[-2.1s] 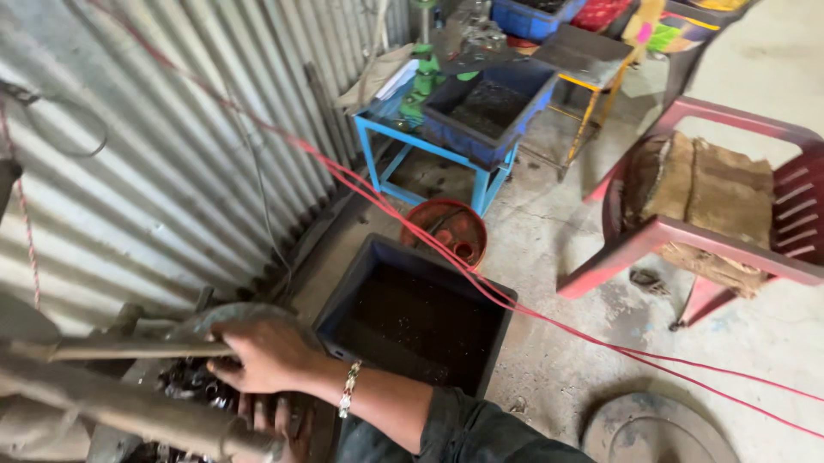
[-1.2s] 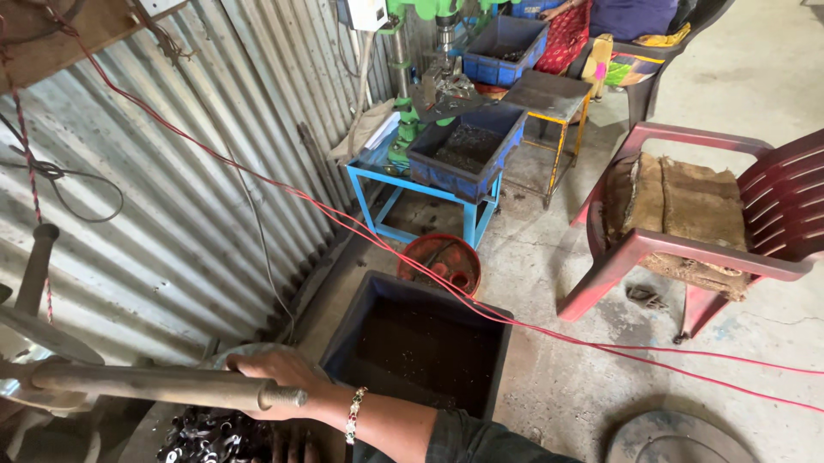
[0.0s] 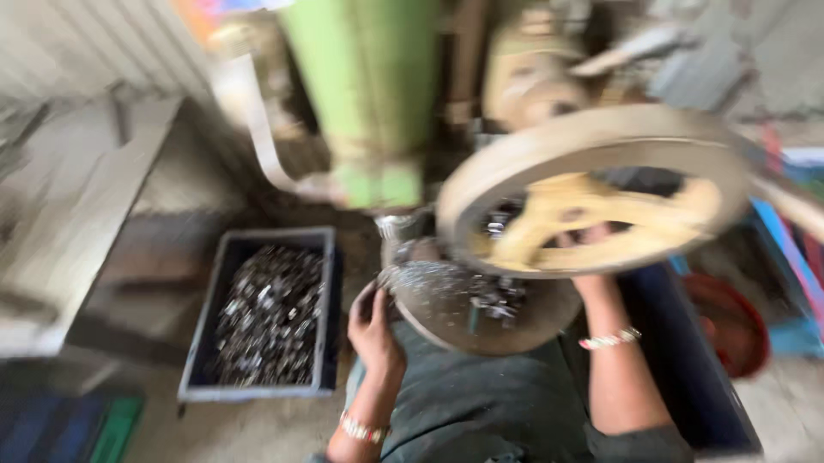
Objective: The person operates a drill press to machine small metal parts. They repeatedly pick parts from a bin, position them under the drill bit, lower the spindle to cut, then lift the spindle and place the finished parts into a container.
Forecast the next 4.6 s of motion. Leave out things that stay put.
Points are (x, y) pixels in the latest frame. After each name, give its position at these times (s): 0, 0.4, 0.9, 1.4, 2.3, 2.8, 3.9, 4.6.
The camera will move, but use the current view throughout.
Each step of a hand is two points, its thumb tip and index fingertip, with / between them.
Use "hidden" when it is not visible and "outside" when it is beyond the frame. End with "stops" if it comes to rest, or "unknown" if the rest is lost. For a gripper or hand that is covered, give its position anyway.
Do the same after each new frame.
drill press feed lever: hidden hidden hidden (631, 164) (599, 149) (606, 160) hidden hidden
small dark metal part: hidden (388, 252) (384, 242) (394, 240) (384, 232) (370, 241) (392, 240) (295, 257)
left hand: (381, 294)/(376, 284) (386, 254)/(384, 247) (383, 243)/(381, 237) (389, 237)/(393, 236) (374, 226)/(376, 229) (366, 225)/(373, 244) (394, 222)/(403, 232) (296, 263)/(320, 249)
right hand: (554, 223)/(575, 202) (568, 216)/(587, 190) (575, 217)/(592, 189) (576, 218)/(598, 215) (564, 157)/(575, 153) (569, 219)/(587, 193) (559, 93)/(575, 86) (567, 225)/(588, 222)

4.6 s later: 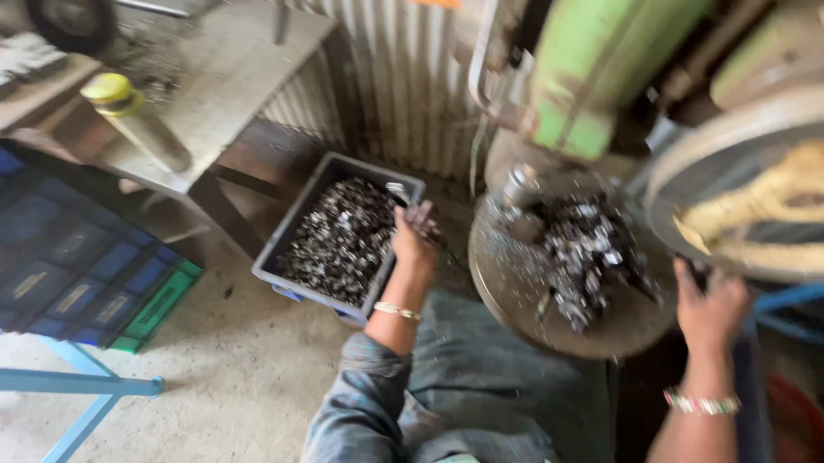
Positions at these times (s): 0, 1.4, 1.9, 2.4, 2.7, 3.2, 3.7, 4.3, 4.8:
drill press feed lever: hidden (679, 216) (678, 217) (676, 218) (718, 211) (784, 199) (781, 182) (777, 199) (773, 213)
small dark metal part: hidden hidden hidden hidden (489, 202) (511, 212) (505, 207) (490, 205) (496, 211)
right hand: (675, 265)/(699, 271) (657, 267)/(677, 268) (655, 270)/(681, 266) (655, 272)/(681, 261) (665, 275)/(684, 264) (720, 181)/(740, 183) (707, 173)/(722, 190) (684, 251)/(720, 241) (691, 229)/(708, 236)

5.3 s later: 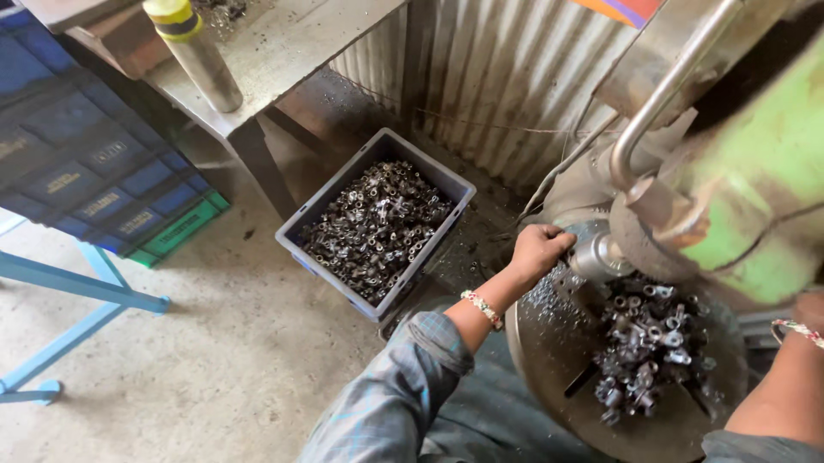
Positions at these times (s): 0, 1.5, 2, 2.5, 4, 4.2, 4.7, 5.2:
drill press feed lever: hidden hidden (808, 389) outside hidden hidden outside outside
small dark metal part: hidden hidden (551, 257) (561, 252) (542, 237) (545, 242) (544, 253) (560, 267)
left hand: (574, 236)/(571, 245) (595, 380)/(604, 356) (542, 260)/(546, 252) (560, 250)/(566, 248) (554, 224)/(543, 241) (550, 228)/(545, 240) (552, 236)/(552, 253) (565, 255)/(566, 261)
right hand: (804, 247)/(817, 264) (738, 367)/(746, 384) (771, 363)/(787, 388) (778, 364)/(800, 387) (774, 361)/(805, 362) (774, 363)/outside (786, 353)/(789, 373) (800, 352)/(795, 381)

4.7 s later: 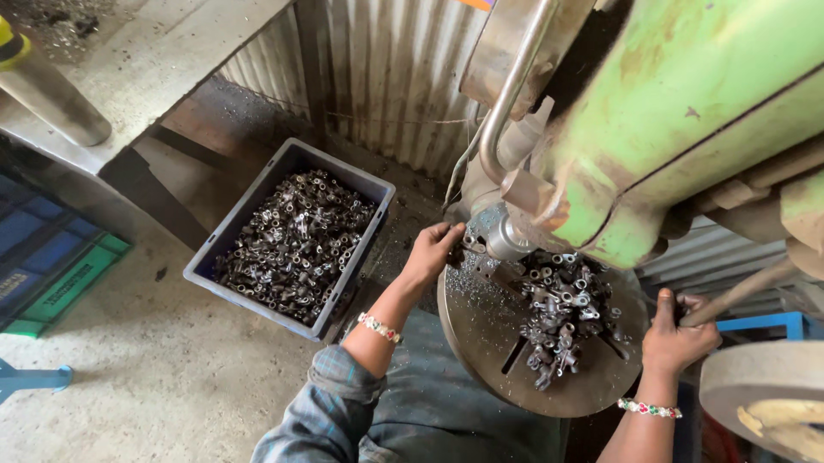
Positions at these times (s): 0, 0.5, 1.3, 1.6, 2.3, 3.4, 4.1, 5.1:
drill press feed lever: (740, 292) (748, 303) (714, 325) (724, 308) (752, 263) (770, 272) (768, 279) hidden
small dark metal part: (461, 239) (477, 249) (423, 211) hidden hidden hidden hidden hidden
left hand: (465, 222)/(468, 238) (479, 238)/(482, 242) (400, 196)/(418, 217) (441, 254)/(447, 254) (515, 332)/(512, 309) (479, 237)/(477, 234) (486, 236)/(483, 243) (481, 211)/(479, 215)
right hand: (666, 288)/(671, 304) (675, 285)/(676, 310) (667, 312)/(671, 317) (656, 304)/(707, 297) (649, 304)/(670, 295) (664, 300)/(689, 317) (703, 257)/(699, 275) (660, 305)/(687, 309)

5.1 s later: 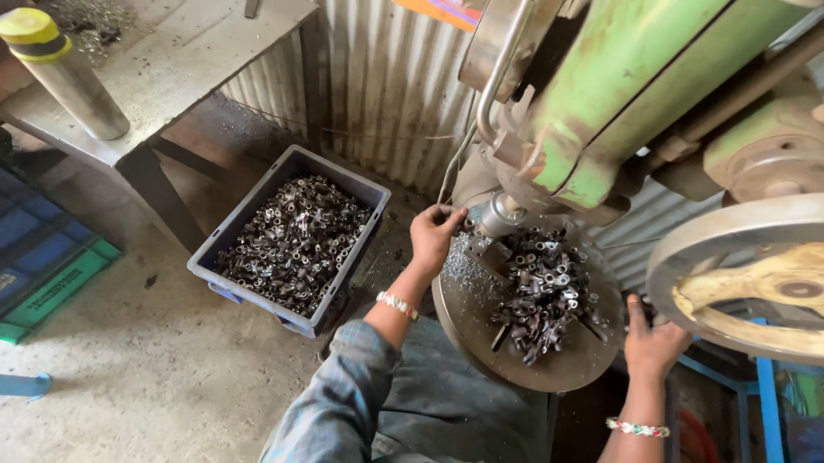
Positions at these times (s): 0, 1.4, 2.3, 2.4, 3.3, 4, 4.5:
small dark metal part: (458, 220) (455, 223) (472, 235) (471, 228) (462, 225) (433, 219) hidden
left hand: (468, 207)/(467, 212) (459, 211)/(449, 223) (477, 221)/(473, 229) (476, 213)/(471, 218) (458, 204)/(453, 211) (406, 201)/(408, 213) (476, 299)/(473, 286)
right hand: (631, 294)/(654, 297) (629, 300)/(655, 290) (668, 188)/(674, 190) (662, 200)/(668, 198) (633, 327)/(655, 340) (627, 324)/(640, 339) (632, 320)/(647, 333)

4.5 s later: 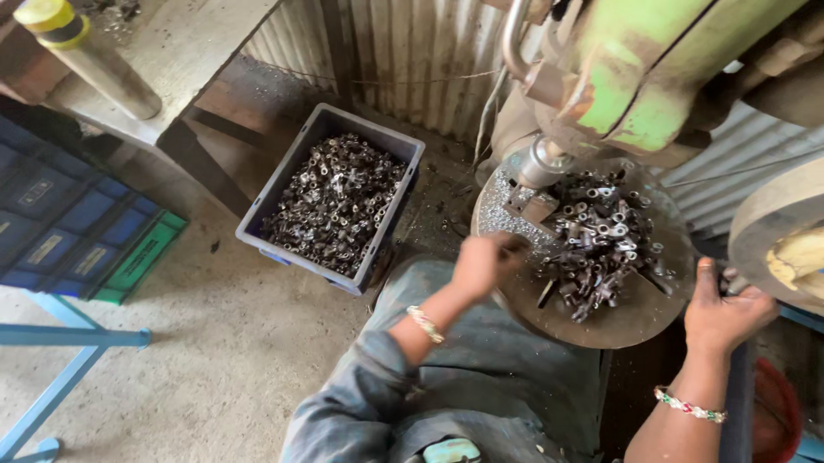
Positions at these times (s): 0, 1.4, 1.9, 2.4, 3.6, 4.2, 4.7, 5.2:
drill press feed lever: (736, 283) hidden (809, 242) (817, 181) (797, 187) (785, 207) (823, 188) (807, 198)
small dark metal part: hidden (495, 173) (498, 179) (506, 187) (494, 174) (486, 172) (487, 181) (498, 183)
left hand: (520, 250)/(517, 236) (498, 178)/(503, 169) (499, 178)/(498, 176) (506, 184)/(507, 183) (491, 159)/(495, 161) (490, 156)/(490, 174) (488, 162)/(490, 180) (506, 169)/(502, 188)
right hand: (704, 264)/(722, 278) (703, 259)/(750, 258) (710, 263)/(733, 276) (757, 166)/(766, 171) (725, 179)/(771, 168) (695, 239)/(721, 231) (699, 247)/(729, 233) (702, 223)/(730, 220)

